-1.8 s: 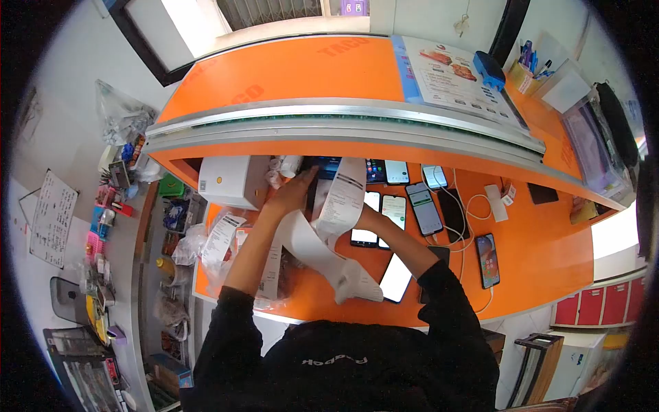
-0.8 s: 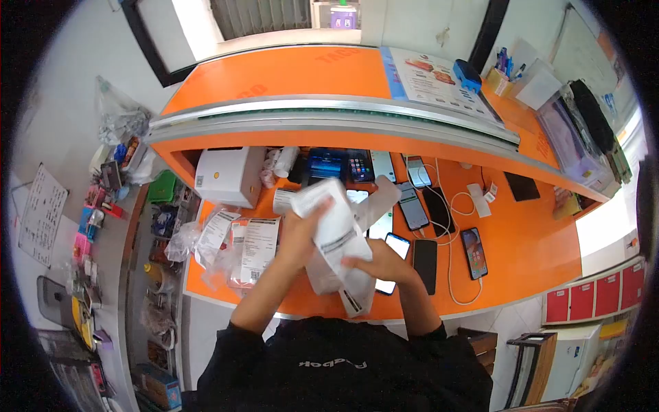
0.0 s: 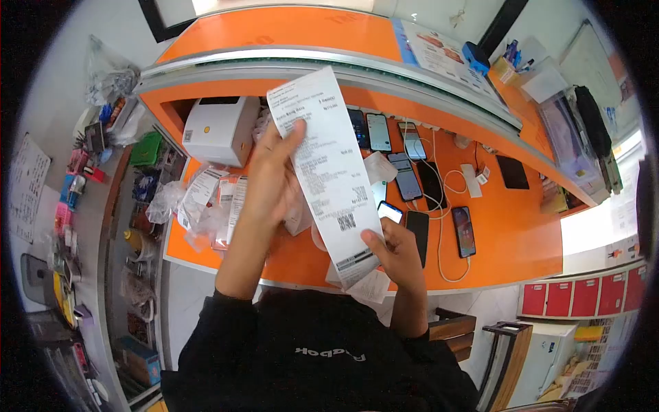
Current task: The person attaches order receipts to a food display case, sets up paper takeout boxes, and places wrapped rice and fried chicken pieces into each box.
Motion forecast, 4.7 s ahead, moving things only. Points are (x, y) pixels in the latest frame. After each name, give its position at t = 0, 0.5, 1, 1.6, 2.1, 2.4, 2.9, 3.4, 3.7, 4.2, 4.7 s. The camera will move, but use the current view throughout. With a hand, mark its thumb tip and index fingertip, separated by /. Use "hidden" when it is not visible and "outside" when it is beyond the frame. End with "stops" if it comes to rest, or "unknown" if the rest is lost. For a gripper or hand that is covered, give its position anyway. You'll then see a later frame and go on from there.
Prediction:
long printed receipt strip: (332, 185) (357, 226) (351, 210) (352, 224) (360, 215) (375, 178) (361, 154) (343, 159) (321, 159) (338, 215) (389, 228)
white order receipt: hidden hidden hidden (310, 111) (283, 101) (293, 83) (263, 78) stops
left hand: (298, 124)/(308, 111) (362, 202)/(362, 189) (343, 169)/(348, 159) (302, 79)/(298, 69) (286, 88)/(283, 64) (290, 87)/(288, 62) (270, 72)/(256, 58) (329, 137)/(336, 146) (336, 167)/(331, 153) (327, 169)/(324, 153) (292, 273)/(282, 245)
right hand: (364, 231)/(362, 234) (375, 212)/(373, 213) (362, 185)/(351, 188) (345, 184)/(343, 187) (366, 178)/(361, 174) (400, 143)/(394, 135) (368, 134)/(385, 102) (357, 155)/(393, 117) (349, 174)/(346, 177) (347, 180)/(337, 183) (399, 196)/(394, 199)

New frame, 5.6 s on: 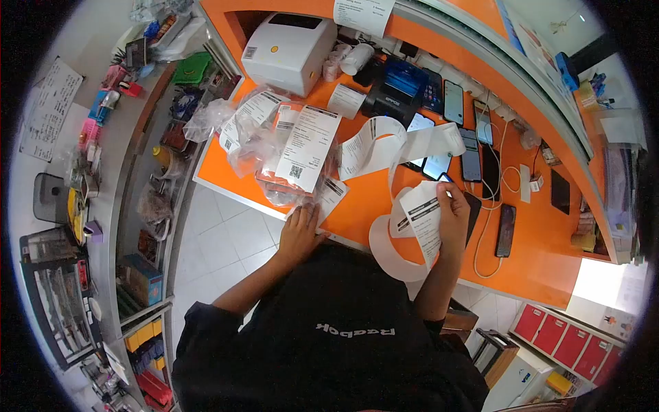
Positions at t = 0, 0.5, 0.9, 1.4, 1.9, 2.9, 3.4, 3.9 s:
long printed receipt strip: (422, 221) (394, 216) (399, 185) (429, 191) (429, 217) (422, 193) (424, 202) (442, 150)
curled order receipt: hidden hidden hidden hidden hidden (408, 79) (376, 81) (392, 80)
left hand: (328, 234)/(318, 206) (384, 199)/(388, 203) (371, 95)/(390, 101) (427, 94)/(451, 93) (432, 183)/(431, 183) (434, 156)/(432, 146) (370, 74)/(376, 79) (439, 127)/(438, 140)
right hand: (440, 184)/(433, 187) (411, 185)/(412, 190) (418, 239)/(416, 223) (418, 268)/(419, 247) (435, 226)/(436, 217) (442, 161)/(428, 160) (445, 172)/(437, 175) (460, 150)/(461, 156)

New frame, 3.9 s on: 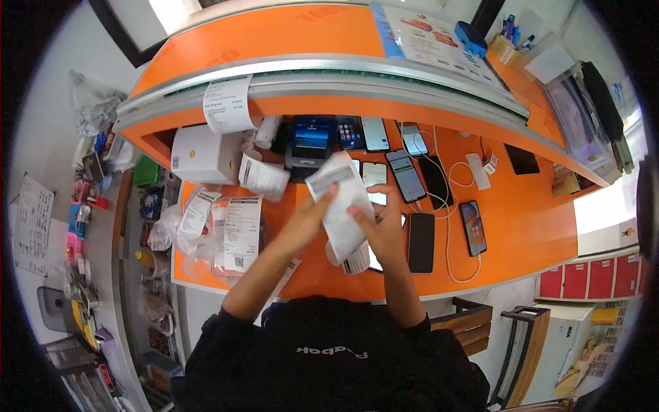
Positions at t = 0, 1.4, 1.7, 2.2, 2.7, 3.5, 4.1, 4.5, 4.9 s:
long printed receipt strip: (342, 206) (348, 258) (350, 266) (352, 265) (358, 268) (379, 215) (337, 236) (349, 253) (349, 259)
white order receipt: hidden (317, 191) (286, 176) (313, 150) (306, 111) (277, 101) stops
left hand: (330, 186)/(343, 193) (346, 218)/(345, 199) (261, 165)/(276, 156) (288, 111)/(287, 96) (284, 89)/(286, 87) (320, 146)/(305, 123) (344, 208)/(341, 192) (346, 215)/(349, 202) (298, 185)/(310, 177)
right hand: (354, 202)/(361, 203) (361, 220)/(348, 219) (353, 229)/(350, 218) (343, 219)/(339, 219) (351, 226)/(347, 227) (403, 197)/(414, 176) (355, 217)/(349, 216) (359, 217)/(348, 222) (356, 219)/(349, 225)

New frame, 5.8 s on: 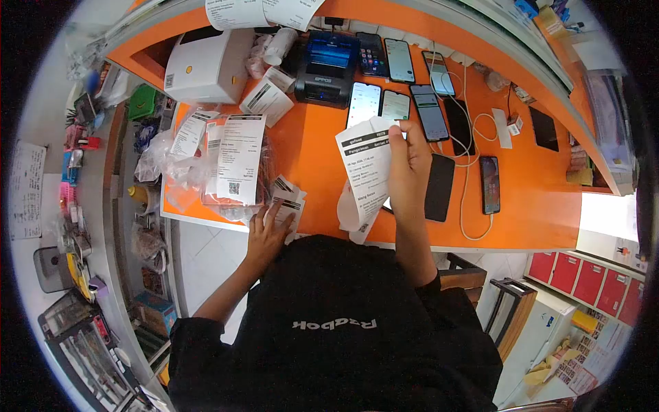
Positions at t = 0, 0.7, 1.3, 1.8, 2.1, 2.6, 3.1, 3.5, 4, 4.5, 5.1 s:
long printed receipt strip: (367, 170) (346, 174) (322, 172) (323, 159) (313, 160) (341, 192) (349, 188) (373, 168) (347, 142) (377, 188) (382, 200)
short order slip: (288, 208) (281, 209) (279, 214) (274, 225) stops
curled order receipt: hidden hidden hidden hidden hidden (301, 125) (313, 116) (298, 105) (293, 99) (281, 84) (281, 84)
left hand: (288, 230)/(290, 213) (291, 241)/(274, 211) (317, 192)/(320, 179) (277, 107)/(298, 108) (282, 115)/(295, 112) (347, 158)/(343, 144) (324, 113)/(327, 104) (255, 47)/(290, 48) (321, 59)/(353, 67) (389, 150)/(385, 130) (379, 148)/(377, 127)
right hand: (393, 127)/(385, 135) (366, 132)/(359, 141) (321, 152)/(338, 131) (362, 197)/(359, 187) (355, 197)/(354, 190) (359, 165)/(352, 167) (368, 154)/(360, 157) (406, 135)/(397, 130) (367, 204)/(371, 167) (405, 170)/(392, 176) (401, 152)/(380, 150)

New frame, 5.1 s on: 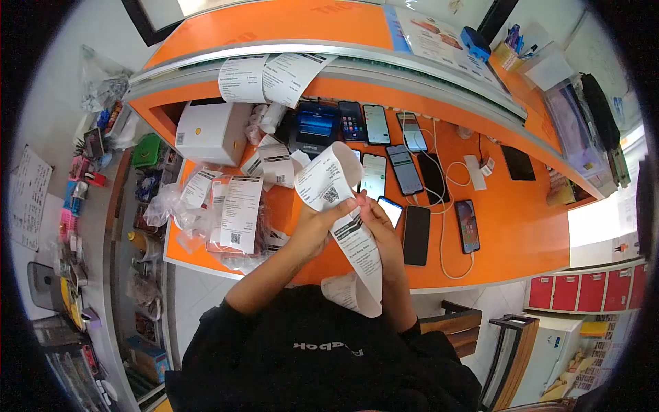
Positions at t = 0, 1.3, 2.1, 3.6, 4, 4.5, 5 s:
long printed receipt strip: (355, 242) (369, 240) (391, 202) (338, 242) (354, 240) (361, 230) (343, 203)
white order receipt: (326, 177) (378, 96) (362, 83) stops
short order slip: hidden hidden hidden (271, 149) (294, 169) (288, 180) (291, 197)
left hand: (350, 201)/(349, 185) (381, 85)/(375, 64) (395, 133)/(369, 90) (282, 145)/(293, 140) (311, 193)/(302, 167) (305, 209)/(300, 180) (291, 205)/(301, 197)
right hand: (367, 203)/(352, 202) (373, 195)/(365, 195) (428, 176)/(430, 161) (350, 208)/(342, 214) (368, 211)/(365, 210) (377, 203)/(376, 203) (336, 212)/(366, 165)

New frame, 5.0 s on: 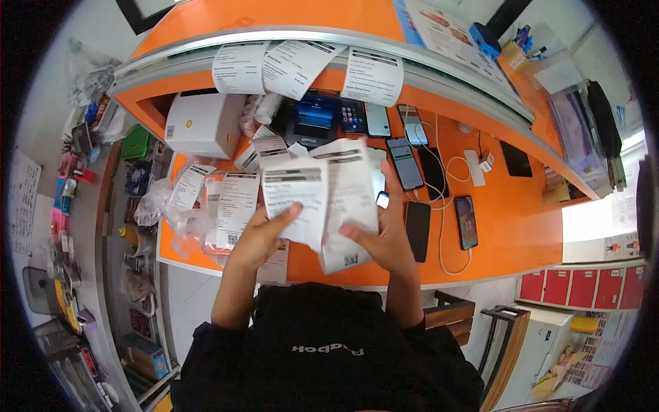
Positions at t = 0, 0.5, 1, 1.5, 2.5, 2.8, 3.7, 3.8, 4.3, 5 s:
long printed receipt strip: (350, 206) (275, 124) (255, 122) (255, 122) hidden hidden hidden hidden hidden hidden
short order slip: (275, 264) (275, 264) (267, 257) (297, 224) (80, 375) (80, 361) hidden hidden hidden hidden
short order slip: (295, 201) (223, 264) (246, 273) (246, 289) (97, 372) (101, 365) outside outside outside outside
left hand: (296, 210)/(305, 199) (224, 277)/(225, 266) (247, 283)/(243, 274) (249, 300)/(250, 293) (100, 376)/(97, 369) (101, 367)/(99, 363) outside outside outside outside
right hand: (346, 220)/(378, 167) (274, 124)/(278, 104) (275, 250)/(279, 225) (308, 226)/(310, 209) (90, 363)/(80, 348) (88, 350)/(80, 342) outside/(102, 410) (104, 411)/(99, 408) unknown

